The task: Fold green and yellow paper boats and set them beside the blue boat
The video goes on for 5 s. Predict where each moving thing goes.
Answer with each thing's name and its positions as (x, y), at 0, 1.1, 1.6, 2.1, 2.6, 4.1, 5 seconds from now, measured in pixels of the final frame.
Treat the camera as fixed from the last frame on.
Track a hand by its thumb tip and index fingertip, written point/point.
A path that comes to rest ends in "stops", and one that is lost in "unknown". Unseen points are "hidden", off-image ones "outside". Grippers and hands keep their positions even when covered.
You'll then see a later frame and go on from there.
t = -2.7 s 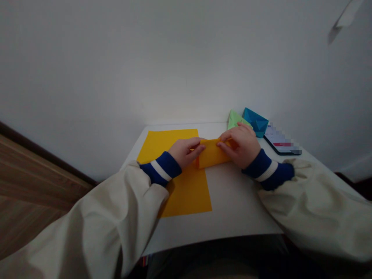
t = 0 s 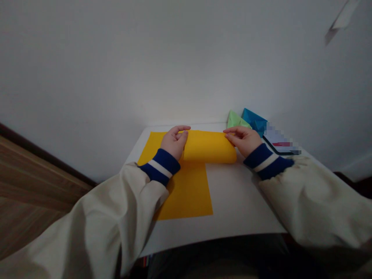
right hand: (225, 135)/(224, 133) (226, 138)/(219, 139) (223, 144)/(219, 142) (219, 151)/(218, 143) (219, 152)/(218, 145) (216, 150)/(214, 141) (218, 149)/(217, 143)

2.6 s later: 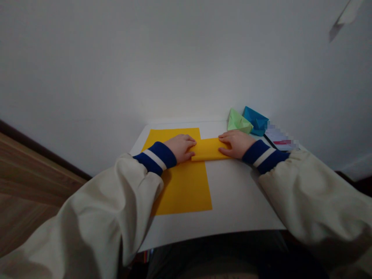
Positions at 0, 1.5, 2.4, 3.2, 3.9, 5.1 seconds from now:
small yellow paper sheet: (212, 150) (209, 149) (211, 149) (208, 148) (209, 151) (207, 142)
left hand: (194, 153)/(196, 145) (197, 149)/(195, 145) (200, 154)/(200, 140) (203, 158)/(200, 141) (192, 161)/(197, 145) (206, 149)/(200, 150)
right hand: (219, 150)/(218, 142) (216, 147)/(214, 139) (218, 147)/(216, 140) (214, 162)/(210, 164) (227, 155)/(234, 160) (217, 146)/(214, 146)

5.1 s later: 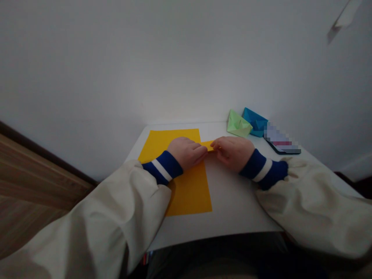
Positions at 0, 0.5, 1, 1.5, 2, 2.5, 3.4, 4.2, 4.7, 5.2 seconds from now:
left hand: (207, 154)/(201, 154) (208, 156)/(203, 156) (201, 146)/(196, 149) (198, 144)/(194, 146) (198, 144)/(194, 146) (198, 144)/(198, 145) (194, 150)/(194, 151) (188, 149)/(188, 148) (197, 145)/(192, 146) (207, 152)/(207, 151)
right hand: (218, 151)/(215, 150) (217, 154)/(214, 156) (225, 147)/(224, 147) (228, 146)/(229, 146) (226, 144)/(227, 141) (222, 143)/(219, 143) (217, 149)/(214, 150) (225, 140)/(223, 142) (229, 138)/(225, 138) (216, 152)/(212, 152)

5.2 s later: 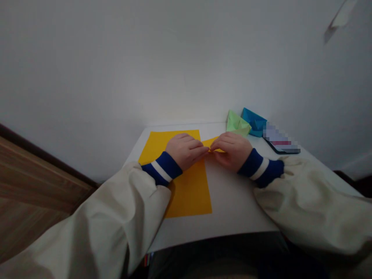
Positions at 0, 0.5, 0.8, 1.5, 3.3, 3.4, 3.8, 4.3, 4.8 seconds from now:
small yellow paper sheet: (209, 144) (210, 144) (207, 143) (203, 140) (206, 145) (205, 147) (203, 133) (208, 152) (204, 146)
left hand: (208, 153)/(207, 151) (207, 153)/(206, 151) (197, 137)/(198, 139) (187, 134)/(193, 135) (197, 143)/(196, 146) (201, 149)/(198, 153) (192, 144)/(199, 138) (203, 151)/(207, 150) (192, 142)/(194, 128)
right hand: (217, 152)/(212, 152) (217, 151)/(215, 152) (223, 145)/(222, 145) (228, 144)/(225, 141) (219, 156)/(218, 156) (217, 156)/(217, 156) (221, 147)/(218, 137) (216, 159)/(210, 156) (220, 165)/(211, 166)

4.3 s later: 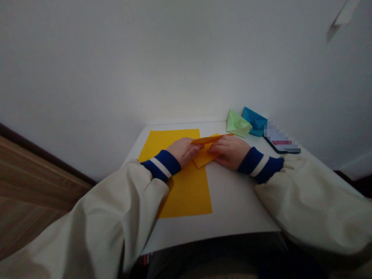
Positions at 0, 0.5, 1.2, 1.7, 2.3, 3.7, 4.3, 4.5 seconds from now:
left hand: (202, 149)/(206, 148) (191, 140)/(193, 126) (198, 160)/(206, 151) (203, 167)/(208, 153) (201, 167)/(208, 152) (207, 167)/(209, 150) (208, 170)/(209, 148) (208, 170)/(208, 147)
right hand: (215, 157)/(209, 154) (218, 163)/(209, 164) (229, 165)/(224, 166) (223, 155)/(220, 155) (226, 165)/(223, 166) (218, 153)/(227, 155) (217, 152)/(221, 154) (216, 152)/(220, 152)

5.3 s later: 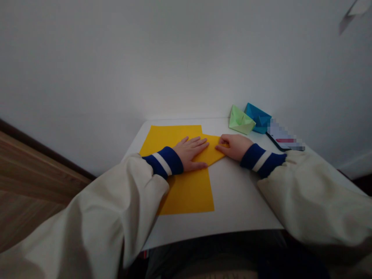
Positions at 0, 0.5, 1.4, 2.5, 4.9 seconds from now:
right hand: (216, 146)/(221, 146) (217, 146)/(221, 146) (216, 146)/(222, 147) (213, 161)/(206, 163) (226, 145)/(227, 147)

